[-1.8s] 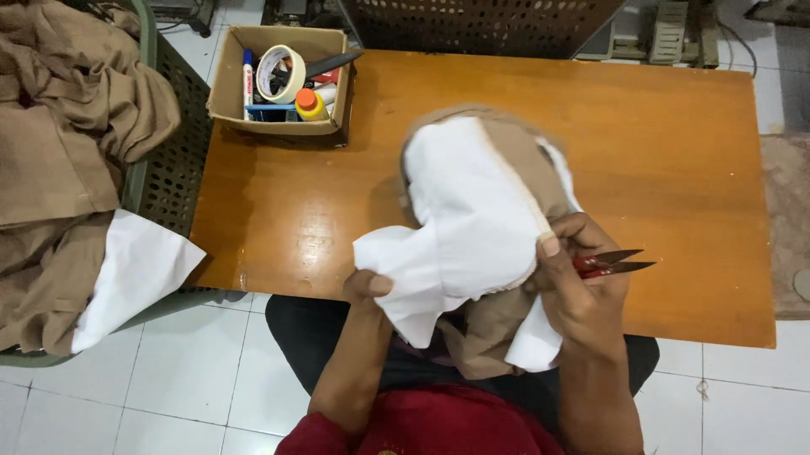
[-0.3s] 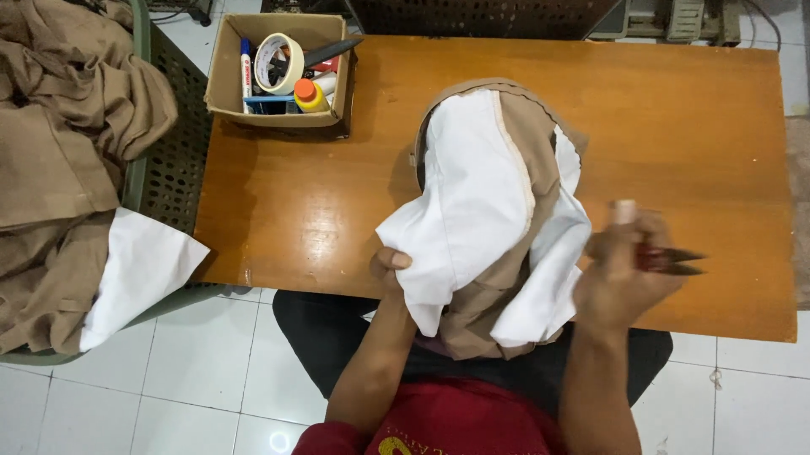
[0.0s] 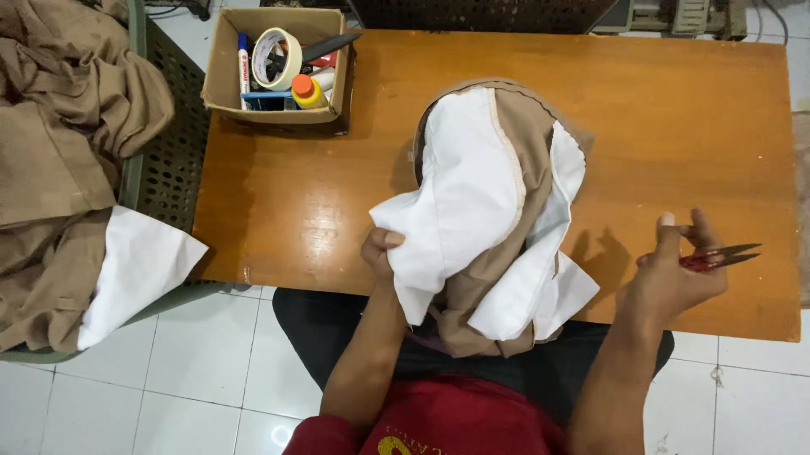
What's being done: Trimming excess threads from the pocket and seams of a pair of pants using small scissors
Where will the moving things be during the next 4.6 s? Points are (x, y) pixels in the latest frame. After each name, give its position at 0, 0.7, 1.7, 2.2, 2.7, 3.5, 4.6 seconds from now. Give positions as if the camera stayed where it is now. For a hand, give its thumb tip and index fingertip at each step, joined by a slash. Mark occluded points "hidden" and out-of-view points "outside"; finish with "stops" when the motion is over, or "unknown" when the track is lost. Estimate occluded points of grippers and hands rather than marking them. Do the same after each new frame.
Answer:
tan pants with white pocket linings: (491, 217) (485, 208) (496, 213) (485, 216) (477, 217) (473, 213) (469, 220)
small red thread snips: (715, 258) (476, 278) (579, 231) (549, 274) (521, 283) (631, 304) (566, 322)
left hand: (396, 239)/(425, 200) (378, 160)/(391, 135) (429, 135)/(436, 136) (410, 159)/(413, 175) (398, 145)/(390, 126) (355, 131)/(351, 127) (431, 161)/(406, 133)
right hand: (669, 219)/(693, 211) (457, 256)/(484, 247) (543, 222)/(555, 195) (524, 235)/(527, 233) (487, 260)/(510, 244) (590, 278)/(606, 270) (524, 306)/(528, 305)

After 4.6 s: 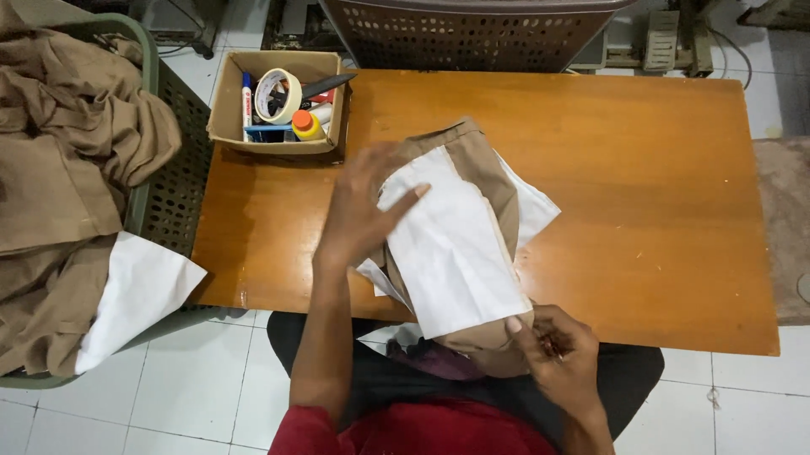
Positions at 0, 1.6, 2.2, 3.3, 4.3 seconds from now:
tan pants with white pocket linings: (458, 246) (457, 250) (453, 253) (483, 281) (446, 289)
small red thread snips: (552, 341) (538, 290) (592, 276) (709, 320) (635, 317)
left hand: (423, 192)/(399, 168) outside/(534, 444) (490, 344)/(459, 304) (369, 219)/(346, 226) (471, 206)/(465, 177)
right hand: (512, 327)/(516, 326) (497, 261)/(490, 269) (547, 255)/(536, 248) (655, 341)/(650, 338) (587, 307)/(577, 308)

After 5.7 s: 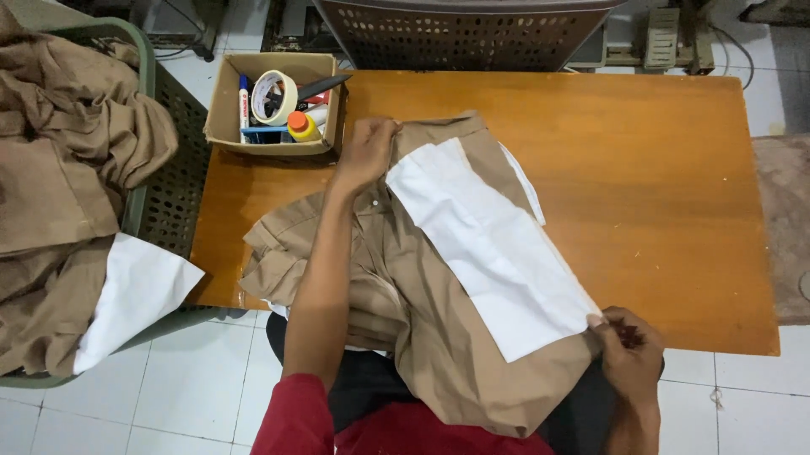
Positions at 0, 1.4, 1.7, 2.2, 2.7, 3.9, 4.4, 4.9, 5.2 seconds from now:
tan pants with white pocket linings: (430, 272) (425, 274) (417, 280) (419, 274) (425, 276) (417, 281) (415, 285) (413, 296) (409, 297)
small red thread snips: (629, 335) (564, 316) (592, 300) (573, 288) (615, 303) (564, 266) (575, 275) (545, 300) (520, 320)
left hand: (392, 121)/(397, 141) (413, 173)/(438, 154) (478, 258)/(482, 236) (472, 207)/(499, 178) (479, 194)/(471, 194) (486, 205)/(477, 224) (487, 224)/(477, 243) (486, 237)/(475, 258) (481, 234)/(472, 256)
right hand: (599, 321)/(597, 322) (555, 325)/(553, 291) (573, 289)/(574, 268) (543, 271)/(545, 263) (580, 277)/(583, 269) (517, 248)/(511, 246) (526, 246)/(523, 244) (506, 246)/(495, 238) (495, 247)/(488, 252)

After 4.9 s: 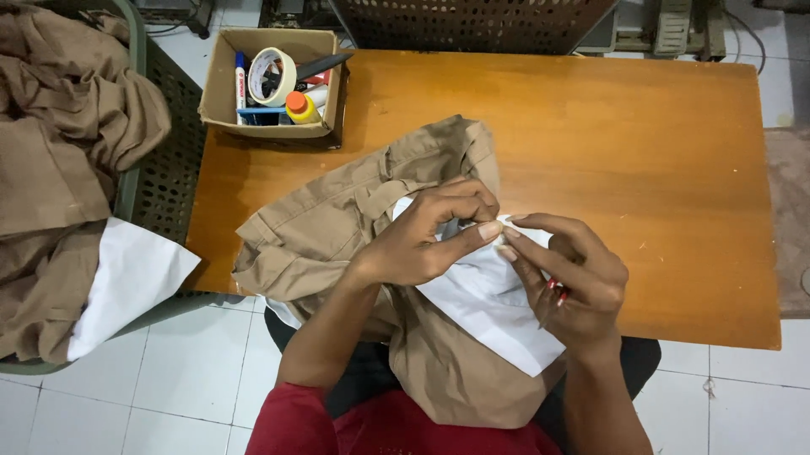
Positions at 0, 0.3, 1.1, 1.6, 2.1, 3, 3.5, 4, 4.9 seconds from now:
tan pants with white pocket linings: (415, 288) (410, 289) (411, 291) (411, 294) (411, 281) (405, 275) (403, 273) (411, 276) (409, 266)
small red thread snips: (554, 294) (525, 314) (547, 300) (591, 274) (565, 268) (523, 283) (511, 269) (672, 254) (596, 302)
left hand: (494, 227)/(481, 249) (489, 224)/(478, 248) (488, 224)/(477, 249) (480, 230)/(475, 247) (472, 280)/(467, 268) (456, 273)/(451, 283) (459, 268)/(462, 278) (448, 263)/(449, 263) (421, 168)/(419, 169)
right hand: (514, 237)/(503, 228) (502, 237)/(494, 243) (497, 244)/(496, 238) (556, 226)/(551, 227) (516, 258)/(505, 244) (488, 290)/(477, 263) (476, 272)/(469, 276) (655, 226)/(651, 235) (559, 295)/(558, 296)

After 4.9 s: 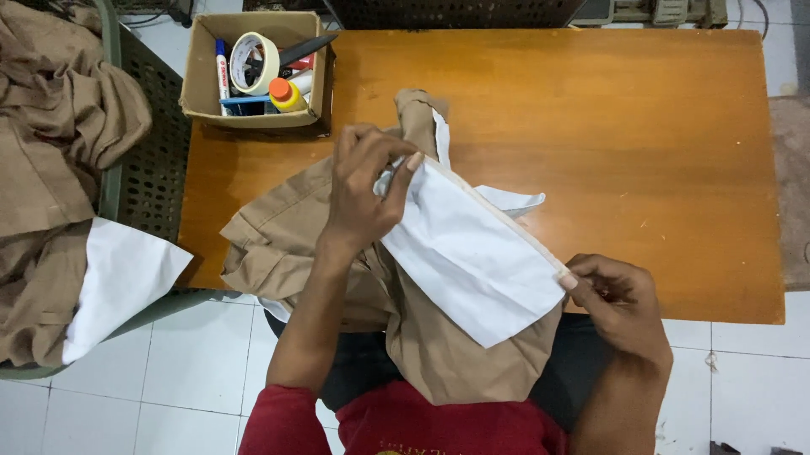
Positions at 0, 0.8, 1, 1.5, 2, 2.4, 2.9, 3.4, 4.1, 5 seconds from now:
tan pants with white pocket linings: (408, 259) (411, 260) (409, 261) (406, 256) (404, 248) (403, 250) (410, 259) (426, 253) stops
small red thread snips: (605, 289) (619, 298) (618, 291) (607, 285) (610, 289) (583, 307) (593, 297) (638, 286) (635, 278) (605, 288)
left hand: (415, 156)/(413, 157) (515, 253)/(521, 202) (516, 241)/(512, 230) (513, 215)/(510, 201) (530, 343)/(536, 279) (480, 271)/(502, 252) (504, 200)/(521, 193) (527, 235)/(536, 164) (460, 172)/(460, 173) (462, 213)/(447, 223)
right hand: (566, 283)/(565, 284) (568, 266)/(557, 279) (567, 262)/(555, 275) (554, 275)/(553, 255) (558, 270)/(568, 240) (546, 267)/(537, 256) (556, 264)/(539, 275) (601, 253)/(586, 272) (602, 246)/(588, 274) (541, 275)/(575, 229)

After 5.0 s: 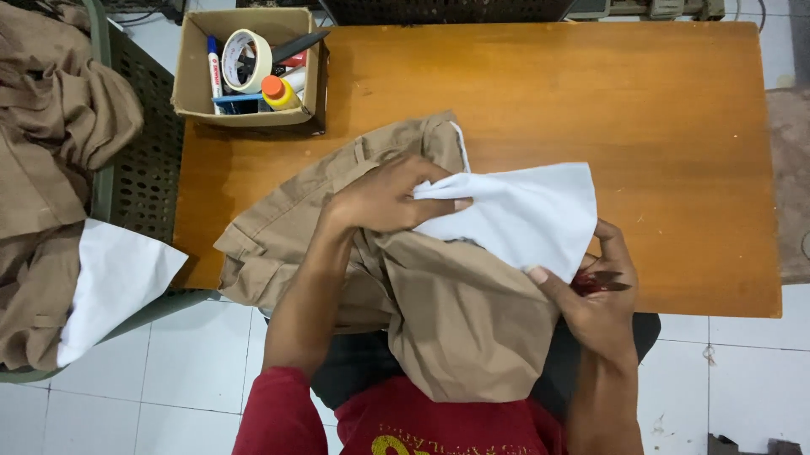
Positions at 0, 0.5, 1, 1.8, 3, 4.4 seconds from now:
tan pants with white pocket linings: (418, 253) (417, 255) (410, 245) (400, 240) stops
small red thread snips: (597, 282) (578, 296) (577, 292) (585, 274) (556, 238) (559, 283)
left hand: (453, 209)/(439, 219) (470, 183)/(460, 172) (463, 241)/(446, 271) (429, 225)/(444, 207) (438, 226)/(429, 226) (461, 246)/(439, 234)
right hand: (533, 270)/(568, 223) (514, 302)/(541, 237) (525, 256)/(530, 258) (536, 244)/(560, 225) (535, 209)/(529, 223) (510, 247)/(516, 230)

